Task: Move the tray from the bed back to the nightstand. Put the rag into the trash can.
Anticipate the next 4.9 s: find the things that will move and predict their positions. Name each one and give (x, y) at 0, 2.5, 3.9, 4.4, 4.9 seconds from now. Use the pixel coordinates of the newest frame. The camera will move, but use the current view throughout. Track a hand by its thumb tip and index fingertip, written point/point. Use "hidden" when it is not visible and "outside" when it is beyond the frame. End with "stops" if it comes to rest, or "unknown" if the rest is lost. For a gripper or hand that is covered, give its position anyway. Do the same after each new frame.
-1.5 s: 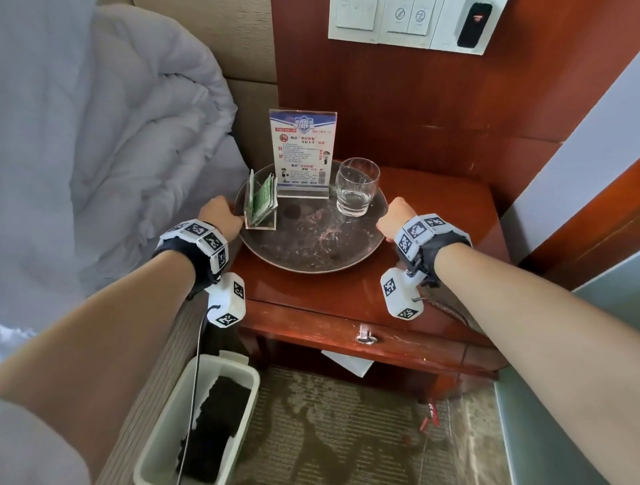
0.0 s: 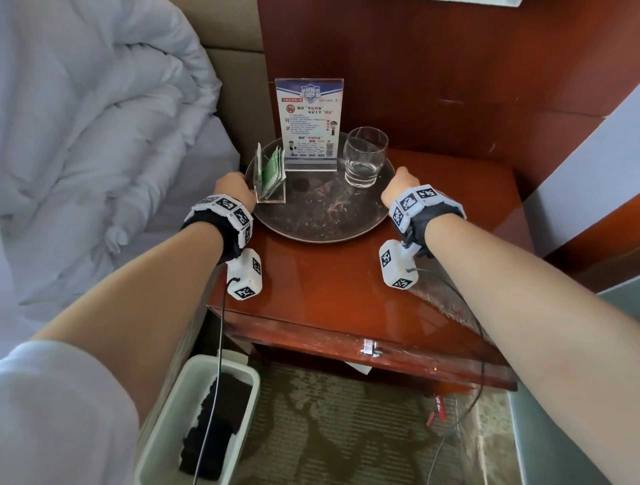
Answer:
pinkish-brown rag: (443, 292) (446, 281) (426, 269) (435, 282) (455, 366)
left hand: (251, 191)/(246, 193) (374, 248)/(369, 235) (395, 268)/(390, 263) (375, 283)/(371, 280) (381, 370)/(374, 334)
right hand: (389, 194)/(400, 179) (490, 264)/(490, 269) (450, 277)/(460, 271) (461, 270)/(464, 288) (477, 363)/(466, 347)

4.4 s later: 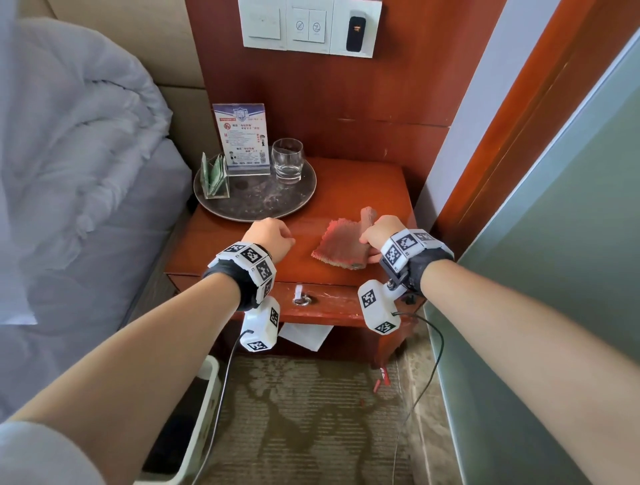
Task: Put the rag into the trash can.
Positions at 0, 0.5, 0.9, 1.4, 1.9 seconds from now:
pinkish-brown rag: (346, 243) (348, 284) (266, 385) (164, 436) (151, 389)
left hand: (294, 237)/(293, 238) (296, 286)/(292, 267) (240, 375)/(233, 341) (123, 427)/(127, 415) (116, 388)/(123, 381)
right hand: (357, 227)/(362, 241) (353, 266)/(349, 260) (266, 362)/(259, 354) (160, 419)/(157, 412) (150, 380)/(145, 374)

